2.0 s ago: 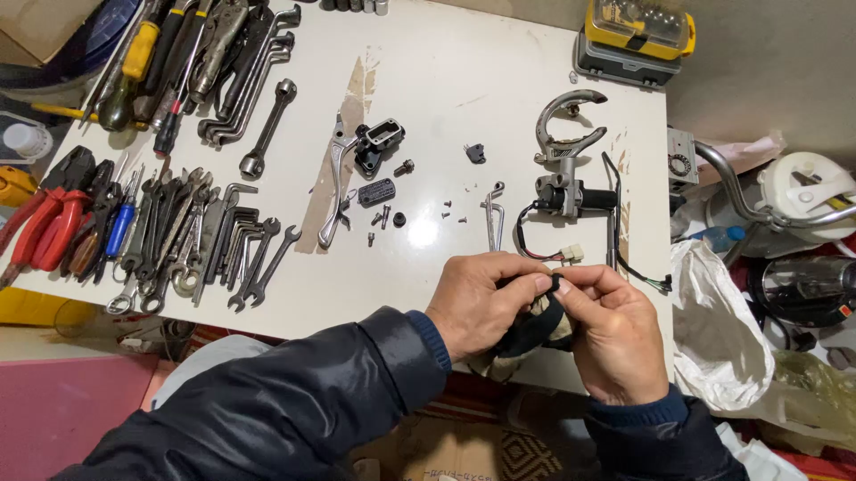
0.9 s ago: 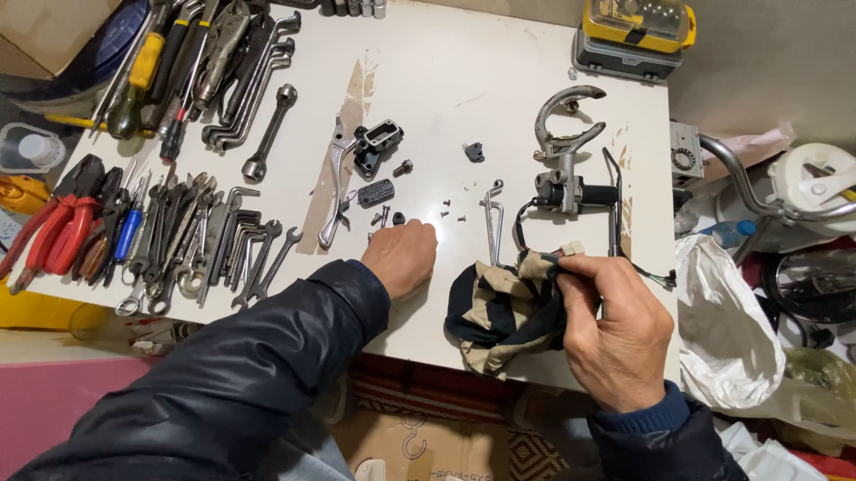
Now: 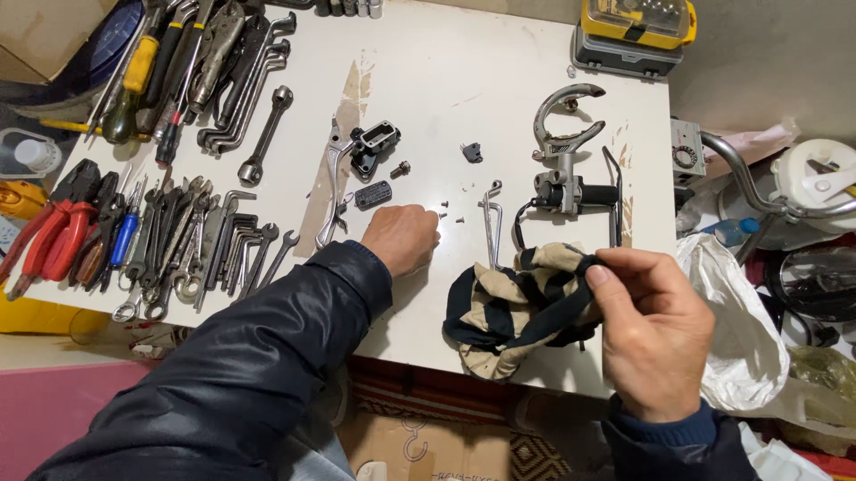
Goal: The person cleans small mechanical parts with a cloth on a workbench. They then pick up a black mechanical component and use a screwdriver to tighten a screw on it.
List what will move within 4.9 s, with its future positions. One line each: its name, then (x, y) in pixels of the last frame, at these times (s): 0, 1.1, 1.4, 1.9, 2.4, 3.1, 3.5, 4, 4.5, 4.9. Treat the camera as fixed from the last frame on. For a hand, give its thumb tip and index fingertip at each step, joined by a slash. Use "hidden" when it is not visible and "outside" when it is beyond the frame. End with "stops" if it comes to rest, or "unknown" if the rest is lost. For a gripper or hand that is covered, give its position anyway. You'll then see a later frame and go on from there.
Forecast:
black and beige striped cloth: (519, 309) (535, 307) (536, 307) (545, 303) (555, 295) (554, 298) (565, 285) (519, 319) stops
small black plastic switch piece: (472, 152) (472, 152) (472, 152) (472, 152) (472, 152) (480, 162) (532, 176) (532, 252) (525, 254) (530, 261)
left hand: (430, 229)/(416, 239) (411, 225)/(414, 235) (410, 228)/(412, 240) (447, 190)/(435, 200) (471, 156)/(473, 143) (485, 169)/(470, 165) (541, 186)/(534, 167) (529, 268)/(533, 237) (519, 267)/(529, 238) (519, 271)/(533, 245)
right hand: (594, 269)/(601, 255) (634, 267)/(646, 251) (632, 268)/(642, 251) (649, 266)/(658, 251) (666, 259)/(673, 244) (659, 256)/(669, 246) (675, 248)/(688, 242) (555, 266)/(551, 253) (552, 259)/(557, 248) (562, 258)/(569, 249)

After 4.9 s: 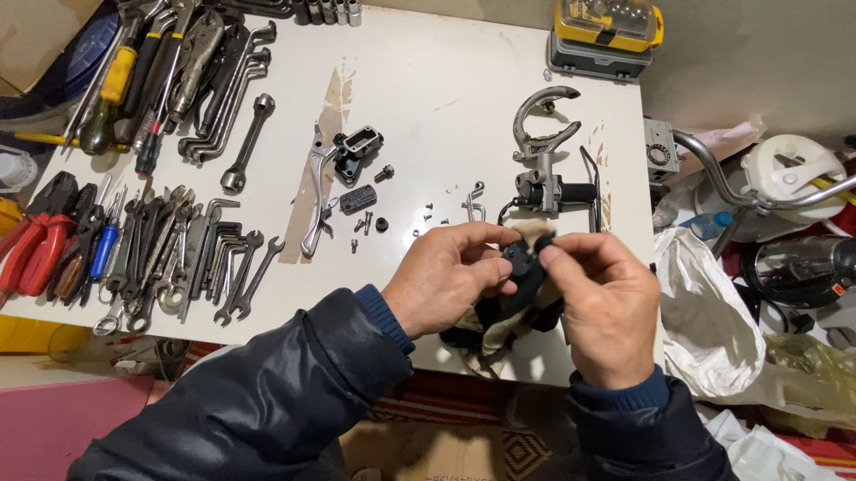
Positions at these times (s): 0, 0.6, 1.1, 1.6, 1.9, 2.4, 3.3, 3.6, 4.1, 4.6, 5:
black and beige striped cloth: (508, 311) (501, 313) (517, 303) (516, 315) (515, 313) (520, 325) (516, 308) (524, 305) (512, 316) (528, 302) (514, 323)
small black plastic switch piece: (516, 258) (516, 258) (522, 257) (530, 268) (524, 258) (531, 276) (524, 258) (526, 266) (517, 259) stops
left hand: (506, 266)/(518, 241) (505, 263)/(519, 238) (509, 267)/(519, 237) (517, 275)/(522, 254) (514, 264)/(523, 238) (523, 284)/(537, 256) (520, 273)/(523, 241) (517, 276)/(528, 249) (515, 281)/(511, 236) (520, 278)/(516, 239) (525, 289)/(521, 255)
right hand: (546, 252)/(553, 243) (535, 263)/(543, 256) (558, 250)/(569, 243) (551, 263)/(564, 254) (550, 259)/(561, 248) (543, 282)/(554, 266) (532, 266)/(553, 239) (553, 257)/(560, 246) (537, 263)/(536, 255) (559, 253)/(565, 243) (537, 263)/(535, 256)

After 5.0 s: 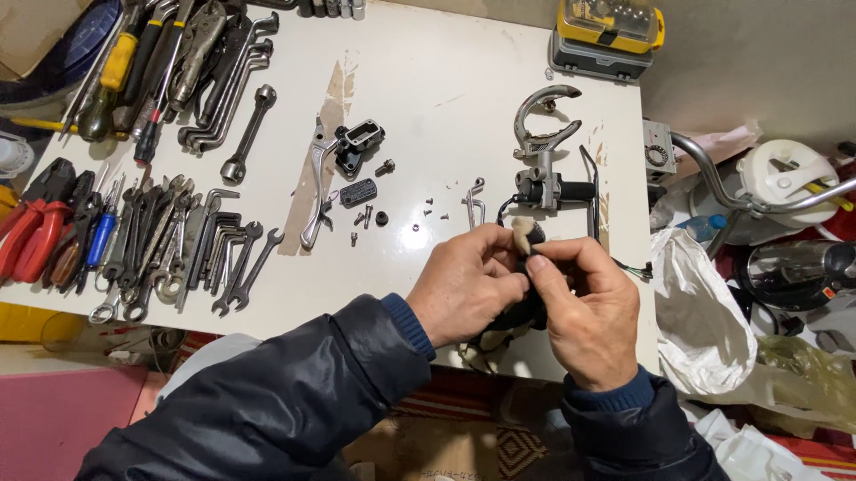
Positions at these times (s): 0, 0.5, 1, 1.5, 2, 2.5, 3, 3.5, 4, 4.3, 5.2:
black and beige striped cloth: (515, 317) (512, 310) (527, 294) (524, 298) (523, 304) (532, 302) (520, 299) (513, 305) (526, 287) (529, 278) (511, 312)
small black plastic switch piece: (523, 255) (523, 254) (523, 253) (522, 255) (524, 253) (525, 250) (527, 248) (524, 237) (522, 227) (530, 232) (516, 240)
left hand: (526, 283)/(523, 250) (523, 265)/(530, 239) (519, 266)/(528, 238) (520, 266)/(521, 239) (516, 259)/(528, 228) (514, 266)/(536, 210) (522, 256)/(523, 230) (525, 247)/(522, 235) (527, 236)/(522, 220) (523, 226)/(526, 220) (517, 237)/(524, 242)
right hand: (540, 258)/(537, 251) (531, 256)/(537, 243) (561, 248)/(565, 237) (555, 251)/(559, 239) (534, 257)/(539, 244) (529, 255)/(538, 239) (548, 244)/(557, 234) (535, 255)/(547, 239) (566, 234)/(584, 226) (586, 229)/(605, 217) (538, 252)/(542, 228)

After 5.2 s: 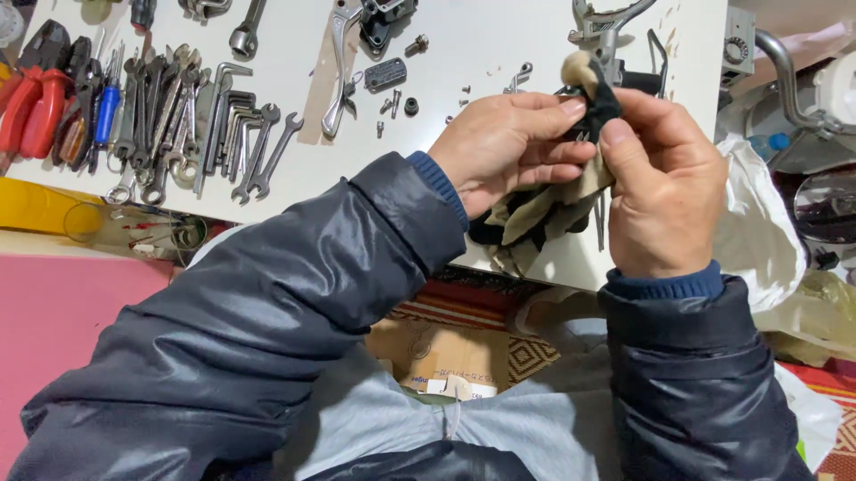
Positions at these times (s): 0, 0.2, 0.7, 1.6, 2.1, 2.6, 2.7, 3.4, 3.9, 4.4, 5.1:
black and beige striped cloth: (562, 198) (555, 201) (622, 165) (751, 167) (741, 169) (734, 171) (729, 171) (706, 179) (693, 178) (685, 180) (638, 182)
small black plastic switch piece: (578, 114) (579, 135) (447, 102) hidden hidden hidden hidden hidden hidden hidden (437, 81)
tiny dark screw: (467, 88) (467, 88) (467, 88) (467, 88) (467, 88) hidden hidden hidden hidden (521, 39) (607, 103)
left hand: (581, 108)/(585, 117) (580, 128)/(581, 129) (456, 86)/(455, 78) (444, 76)/(444, 79) (459, 77)/(459, 77) (457, 76)/(462, 84) (459, 81)/(463, 86) (449, 81)/(450, 82) (459, 84)/(465, 89) (514, 44)/(518, 42) (595, 113)/(616, 77)
right hand: (606, 124)/(614, 95) (610, 128)/(615, 114) (729, 114)/(737, 98) outside outside outside/(853, 97) (855, 122)/(850, 96) (811, 134)/(819, 117) (790, 132)/(795, 117) (782, 131)/(791, 121) (683, 126)/(698, 107)

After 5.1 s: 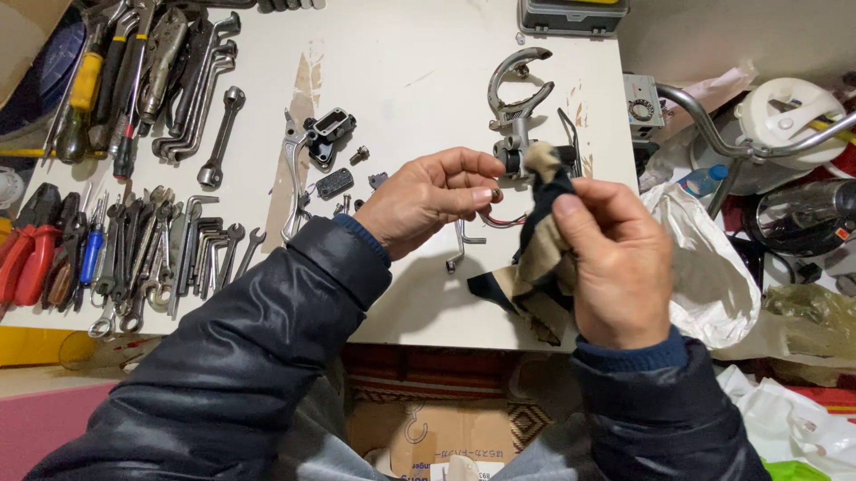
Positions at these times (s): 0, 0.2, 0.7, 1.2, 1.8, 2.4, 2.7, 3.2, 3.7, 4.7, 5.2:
black and beige striped cloth: (538, 254) (515, 265) (513, 267) (512, 270) (499, 272) (501, 266) (499, 272) (541, 254) (547, 253) stops
left hand: (488, 202)/(499, 171) (501, 215)/(504, 178) (503, 220)/(503, 189) (511, 225)/(509, 194) (506, 232)/(501, 211) (497, 218)/(497, 201) (499, 230)/(498, 206) (386, 179)/(404, 171) (396, 177)/(406, 172) (396, 187)/(401, 185) (393, 184)/(406, 181)
right hand: (559, 203)/(568, 186) (519, 212)/(519, 196) (521, 218)/(520, 211) (527, 228)/(522, 226) (521, 234)/(519, 236) (513, 224)/(507, 217) (510, 230)/(507, 234) (579, 206)/(580, 202) (588, 204)/(589, 198) (591, 208)/(593, 199) (603, 203)/(606, 195)

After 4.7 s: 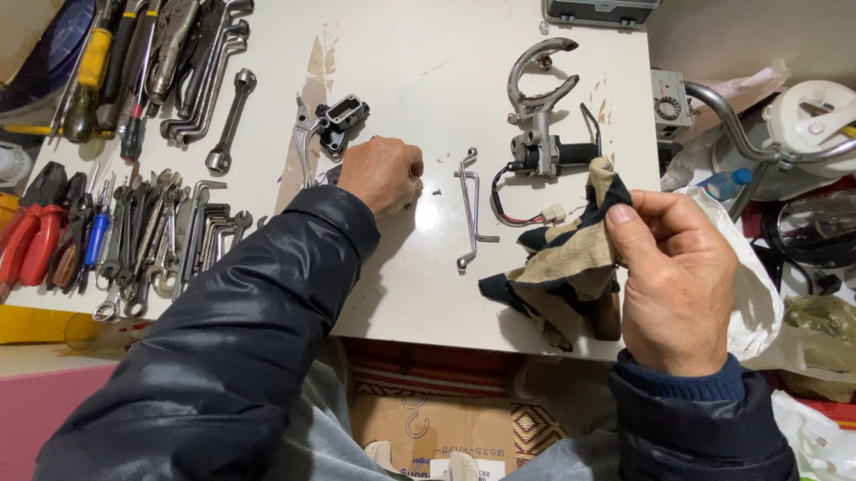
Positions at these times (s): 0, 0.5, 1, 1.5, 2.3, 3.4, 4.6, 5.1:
black and beige striped cloth: (568, 261) (572, 259) (568, 261) (565, 262) (522, 256) (522, 273) (533, 266) (530, 271)
left hand: (408, 179)/(412, 177) (404, 176)/(418, 173) (413, 183)/(414, 187) (404, 184)/(412, 181) (525, 192)/(530, 198) (524, 207)/(528, 226) (523, 210)/(529, 233) (520, 208)/(521, 229)
right hand: (617, 212)/(619, 202) (631, 206)/(634, 199) (622, 208)/(624, 200) (615, 210)/(618, 201) (542, 211)/(540, 200) (545, 222)/(541, 221) (560, 207)/(558, 202) (555, 214)/(551, 210)

